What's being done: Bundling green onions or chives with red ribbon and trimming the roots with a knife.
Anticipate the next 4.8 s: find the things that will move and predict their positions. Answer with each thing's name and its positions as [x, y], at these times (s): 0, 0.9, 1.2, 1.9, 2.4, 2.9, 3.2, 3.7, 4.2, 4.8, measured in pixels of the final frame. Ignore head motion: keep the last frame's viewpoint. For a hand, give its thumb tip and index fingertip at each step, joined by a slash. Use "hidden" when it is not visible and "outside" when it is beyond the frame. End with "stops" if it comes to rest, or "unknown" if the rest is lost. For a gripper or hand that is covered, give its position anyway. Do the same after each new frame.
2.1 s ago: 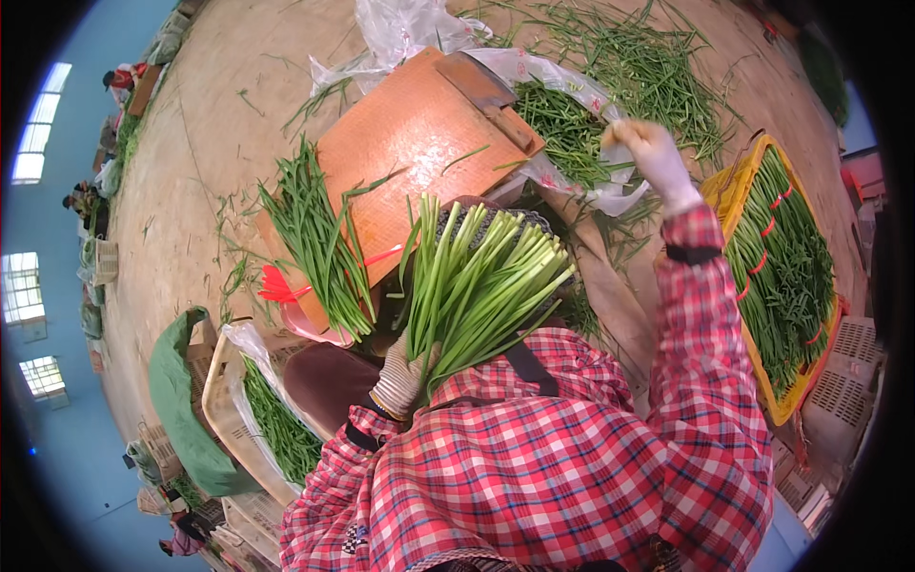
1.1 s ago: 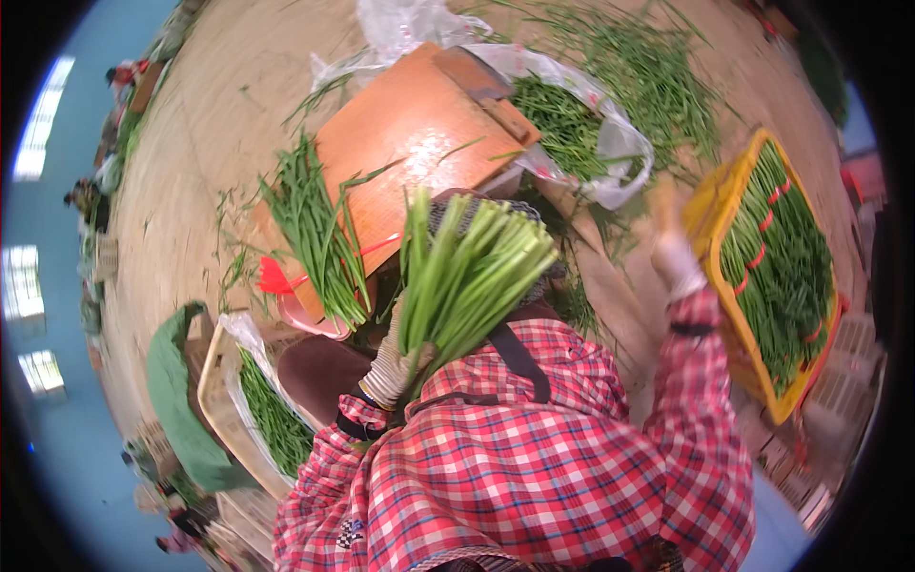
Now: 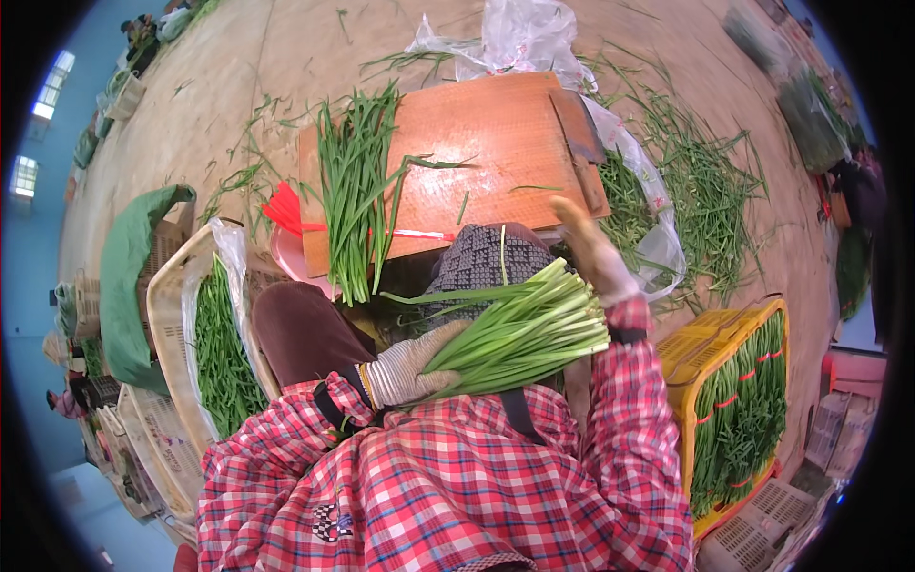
bunch of green chives: [512, 336] [506, 334] [485, 327] [454, 332] [223, 32] [242, 160] [340, 145] [373, 174] [374, 166] [363, 178]
red ribbon tie: [417, 233] [417, 233] [417, 233] [417, 233] [417, 233] [417, 233] [417, 233] [417, 233] [417, 233] [421, 207]
left hand: [461, 382]/[464, 321] [445, 364]/[454, 315] [451, 366]/[467, 325] [436, 327]/[439, 274] [187, 146]/[453, 91] [219, 151]/[254, 130] [363, 194]/[343, 177] [389, 237]/[339, 205] [396, 227]/[348, 211] [379, 222]/[337, 211]
right hand: [581, 215]/[557, 196] [608, 351]/[601, 234] [552, 302]/[551, 195] [562, 214]/[552, 211] unknown

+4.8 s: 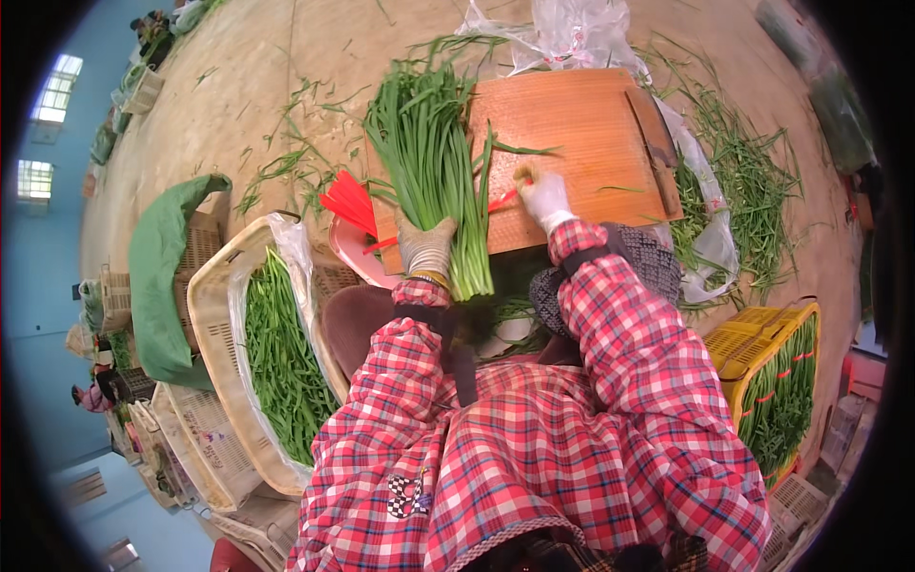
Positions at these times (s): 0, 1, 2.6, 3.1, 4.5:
bunch of green chives: hidden hidden hidden [325, 308] [313, 280]
left hand: [452, 217]/[404, 204] [476, 216]/[410, 203] [340, 308]/[304, 291] [324, 318]/[292, 306] [304, 275]/[295, 273]
right hand: [519, 181]/[517, 175] [486, 224]/[486, 221] [323, 321]/[325, 310] [307, 291]/[308, 260] [301, 264]/[302, 244]

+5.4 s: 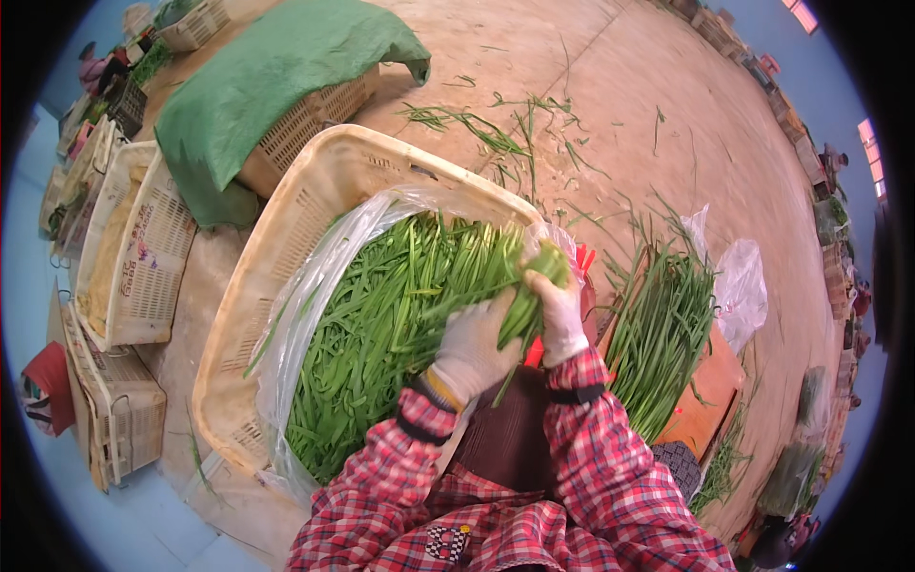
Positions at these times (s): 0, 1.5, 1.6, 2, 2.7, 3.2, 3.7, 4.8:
bunch of green chives: [479, 300] [500, 371] [501, 373] [444, 380] [508, 369] [518, 364] [514, 432] [588, 536]
left hand: [510, 334]/[505, 291] [465, 326]/[472, 292] [454, 318]/[460, 284] [445, 277]/[458, 265] [516, 311]/[531, 276] [519, 300]/[522, 279] [461, 222]/[439, 205] [402, 360]/[393, 342]
right hand: [527, 276]/[536, 247] [546, 334]/[544, 307] [551, 336]/[548, 308] [493, 361]/[509, 310] [562, 314]/[575, 271] [551, 320]/[548, 253] [624, 402]/[604, 316] [783, 485]/[779, 403]

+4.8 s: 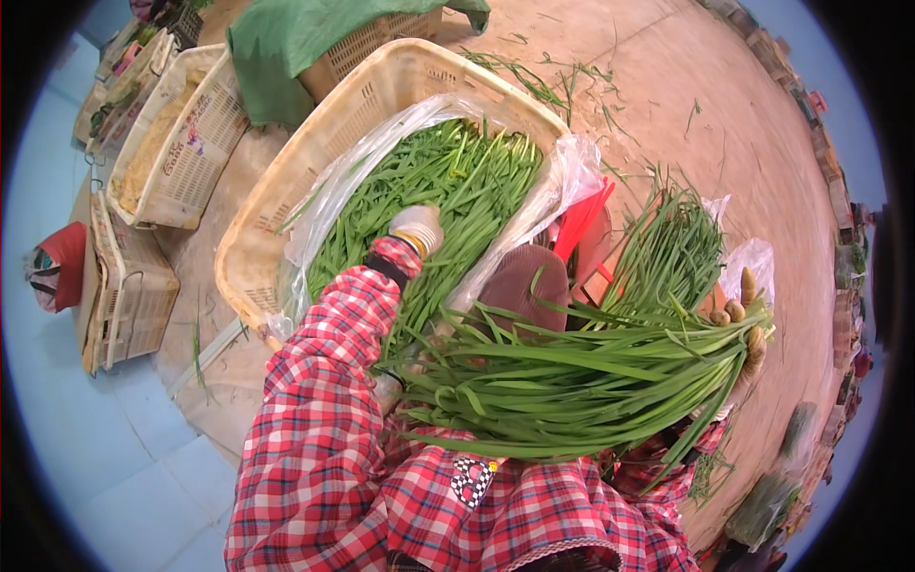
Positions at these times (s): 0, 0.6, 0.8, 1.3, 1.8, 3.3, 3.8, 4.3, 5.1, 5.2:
bunch of green chives: [586, 379] [577, 389] [596, 383] [669, 397] hidden [810, 353] [767, 324] [797, 361] [669, 351] [667, 344]
single chive stalk: hidden [335, 118] [368, 65] [749, 107] hidden hidden hidden hidden hidden hidden
left hand: [438, 228]/[432, 218] [289, 208]/[286, 177] [301, 186]/[314, 160] [747, 128]/[737, 101] [786, 317]/[746, 370] [752, 384]/[777, 347] [743, 341]/[742, 336] [759, 312]/[742, 318] [648, 365]/[650, 361] [644, 362]/[642, 358]
right hand: [762, 336]/[747, 275] [752, 338]/[737, 277] [746, 338]/[731, 283] [758, 389]/[754, 340] unknown

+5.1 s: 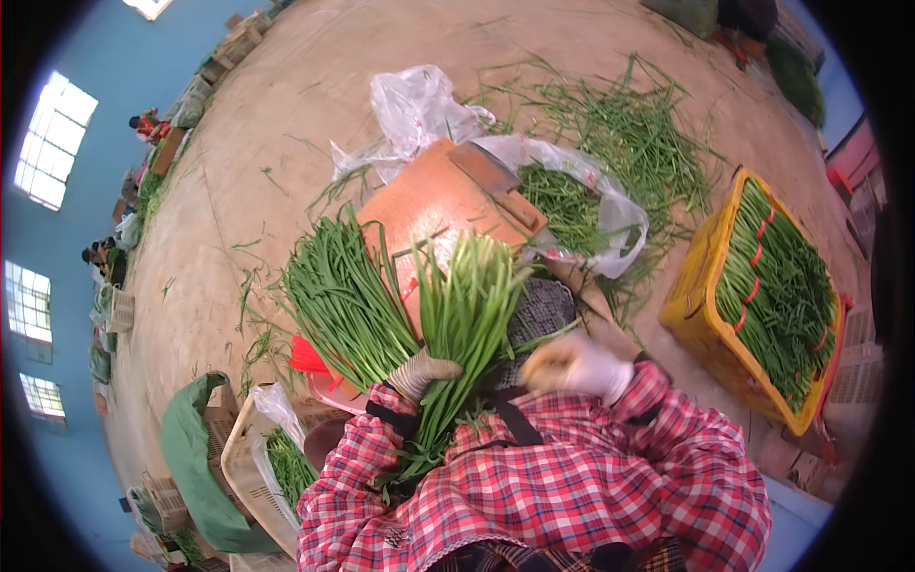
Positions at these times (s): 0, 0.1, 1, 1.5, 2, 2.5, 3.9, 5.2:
bunch of green chives: [457, 329] [452, 329] [463, 337] [463, 337] [504, 331] [524, 333] [366, 348] [411, 219]
left hand: [458, 372]/[472, 341] [456, 374]/[469, 347] [466, 382]/[466, 350] [469, 385]/[467, 351] [494, 395]/[460, 334] [512, 401]/[500, 345] [386, 365]/[401, 343] [430, 243]/[430, 212]
right hand: [539, 383]/[529, 381] [568, 329]/[564, 336] [522, 276]/[523, 247] [512, 289]/[519, 294] [558, 324]/[551, 257] [545, 297]/[549, 238] [463, 289]/[463, 285] [510, 216]/[517, 194]

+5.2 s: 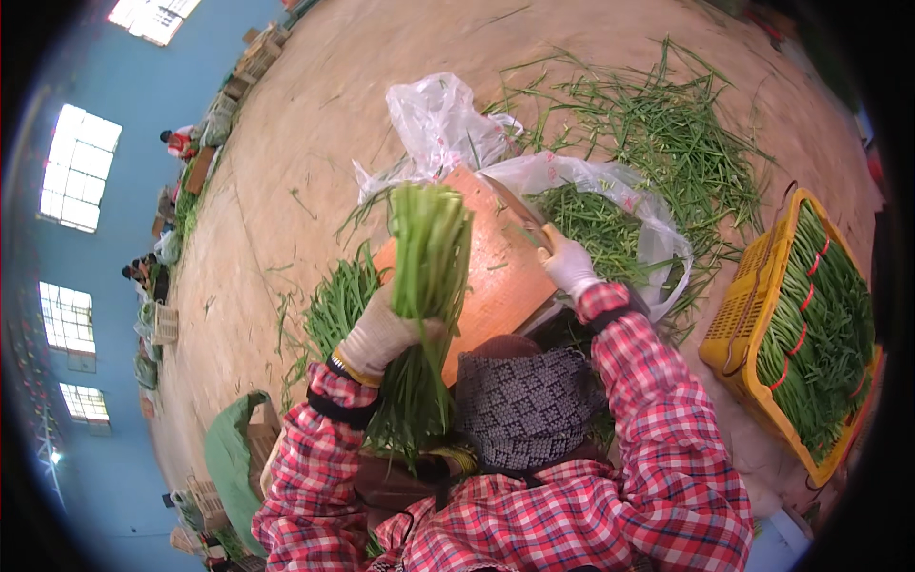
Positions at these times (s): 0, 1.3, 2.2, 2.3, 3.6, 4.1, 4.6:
bunch of green chives: [422, 300] [454, 306] [447, 298] [443, 296] [587, 349] [400, 467] [428, 411]
cleaver with wooden handle: [518, 212] [527, 245] [515, 220] [516, 217] [467, 247] [467, 247] hidden
left hand: [443, 327]/[443, 287] [478, 294]/[481, 271] [471, 290]/[463, 259] [470, 289]/[459, 257] [564, 386]/[547, 291] [344, 411]/[425, 403] [416, 391]/[468, 370]
right hand: [543, 255]/[550, 228] [573, 301]/[576, 286] [542, 267]/[546, 242] [542, 262]/[545, 235] [576, 330]/[580, 272] [394, 522]/[343, 557] [465, 504]/[418, 516]

